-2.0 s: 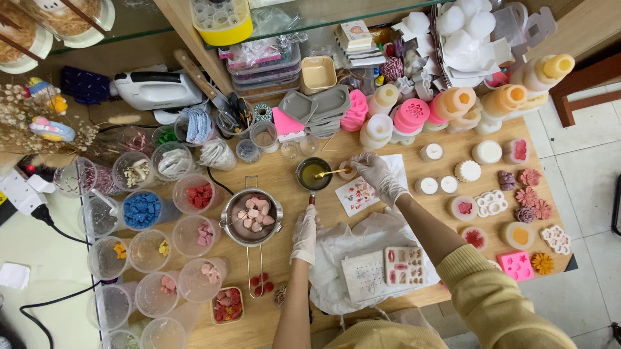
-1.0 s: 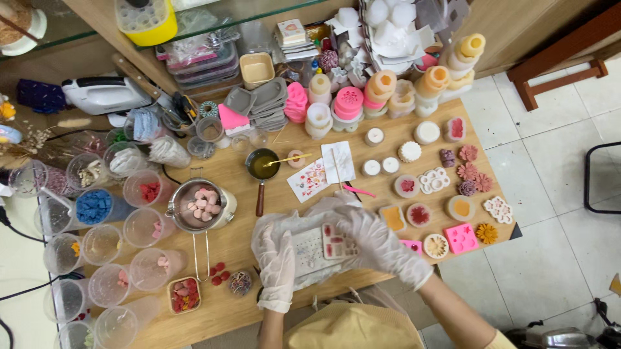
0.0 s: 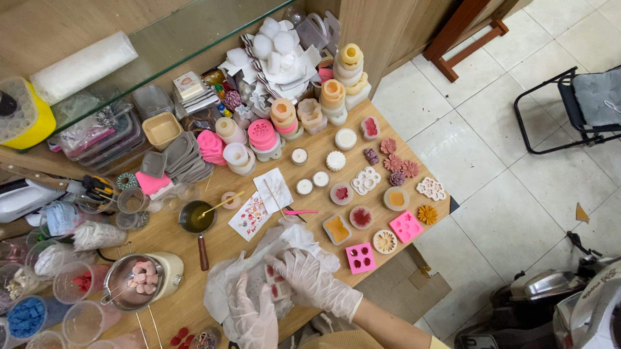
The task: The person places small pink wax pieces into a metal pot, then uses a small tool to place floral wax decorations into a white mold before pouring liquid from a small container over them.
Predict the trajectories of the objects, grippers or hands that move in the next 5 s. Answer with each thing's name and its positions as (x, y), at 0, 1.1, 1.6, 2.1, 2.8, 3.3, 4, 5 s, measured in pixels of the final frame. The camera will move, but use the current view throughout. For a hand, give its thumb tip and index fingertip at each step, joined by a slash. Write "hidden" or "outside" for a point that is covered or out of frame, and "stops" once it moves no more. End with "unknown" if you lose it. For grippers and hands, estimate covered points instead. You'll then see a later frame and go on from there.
white rectangular multi-cavity mold: (278, 282) (276, 181) (271, 176) (278, 173) stops
round silicone mold with orange wax: (396, 198) (396, 198) (396, 198) (396, 198) (394, 194) (379, 213) (242, 335) outside
small pink spatula: (301, 211) (301, 211) (301, 211) (301, 211) (301, 211) (301, 211) (301, 211) (302, 197)
left hand: (268, 288)/(243, 275) (247, 290)/(223, 279) (250, 286)/(229, 272) (257, 287)/(237, 267) (263, 315)/(242, 302) (291, 308)/(270, 287) (245, 336)/(241, 318) outside/(183, 330)
right hand: (294, 293)/(269, 256) (284, 185)/(268, 161) (276, 176)/(264, 159) (278, 206)/(269, 183) (385, 210)/(413, 182) (364, 226)/(392, 197) outside/(255, 326) (310, 199)/(311, 194)

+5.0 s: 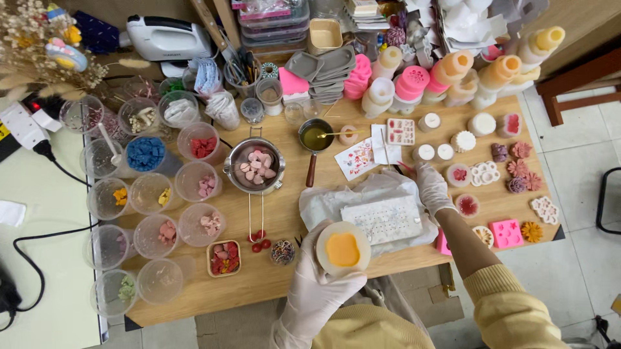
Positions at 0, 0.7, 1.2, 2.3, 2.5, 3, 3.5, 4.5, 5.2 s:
round silicone mold with orange wax: (343, 249) (342, 255) (340, 274) (348, 283) (350, 282) (352, 288) (353, 300) (346, 312) (345, 302)
small pink spatula: (408, 168) (368, 244) (370, 262) (370, 266) (370, 267) (370, 270) (371, 280) (365, 280) (365, 280)
left hand: (360, 271)/(330, 224) (357, 255)/(323, 223) (355, 279)/(321, 242) (364, 297)/(333, 247) (366, 295)/(335, 246) (370, 298)/(344, 249) (367, 313)/(351, 260) (355, 338)/(355, 272) (353, 334)/(352, 266)
right hand: (414, 173)/(414, 169) (369, 249)/(372, 235) (375, 266)/(377, 254) (374, 268)/(380, 262) (375, 268)/(379, 265) (375, 275)/(379, 271) (374, 281)/(376, 283) (368, 281)/(368, 283) (370, 281)/(370, 281)

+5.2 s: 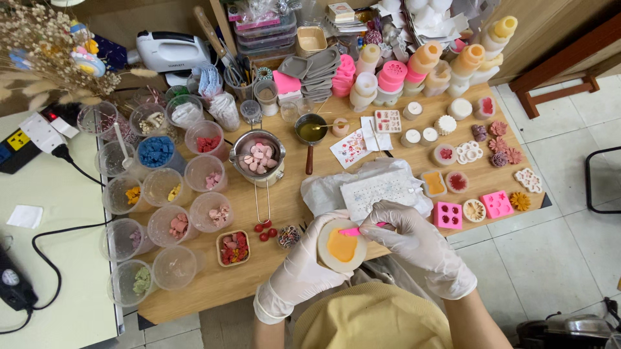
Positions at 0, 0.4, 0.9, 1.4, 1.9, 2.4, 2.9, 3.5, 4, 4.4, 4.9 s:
round silicone mold with orange wax: (342, 245) (343, 237) (342, 242) (302, 240) (242, 238) (143, 223) (124, 215) (124, 219) (79, 199) (85, 197) (86, 200)
small pink spatula: (359, 231) (364, 227) (359, 215) (307, 206) (217, 190) (160, 171) (162, 192) (160, 189) (126, 182) (141, 179) (140, 181)
left hand: (351, 276)/(345, 215) (364, 269)/(338, 210) (363, 271)/(342, 214) (327, 255)/(294, 215) (267, 247)/(229, 217) (164, 238)/(132, 202) (137, 231)/(126, 197) (138, 233)/(123, 199) (105, 204)/(61, 171) (111, 209)/(59, 173) (105, 219)/(68, 176)
right hand: (364, 232)/(364, 235) (371, 228)/(367, 236) (367, 216)/(361, 228) (317, 207)/(314, 218) (229, 192)/(224, 194) (169, 175)/(179, 168) (180, 197)/(162, 188) (159, 189)/(175, 183) (130, 182)/(138, 180) (145, 180)/(151, 180) (144, 180)/(150, 181)

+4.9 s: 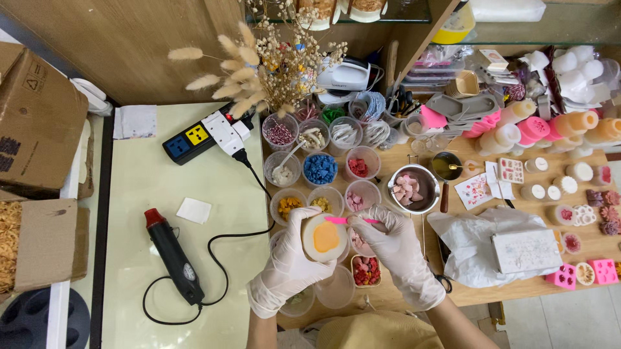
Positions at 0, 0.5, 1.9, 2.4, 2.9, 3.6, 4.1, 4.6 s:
round silicone mold with orange wax: (325, 238) (322, 241) (318, 272) (315, 264) (307, 249) (277, 212) (278, 210) (280, 208)
small pink spatula: (345, 220) (342, 224) (332, 247) (332, 239) (324, 221) (311, 213) (325, 204) (334, 210)
left hand: (336, 259)/(316, 212) (329, 265)/(321, 215) (303, 296)/(324, 242) (305, 292)/(325, 237) (297, 276)/(317, 223) (286, 229)/(278, 202) (288, 227)/(279, 200) (289, 225)/(280, 196)
right hand: (355, 223)/(352, 221) (351, 226)/(349, 226) (339, 249)/(338, 243) (340, 241)/(337, 236) (333, 222)/(330, 218) (312, 214)/(323, 212) (324, 206)/(335, 204) (339, 225)/(328, 214)

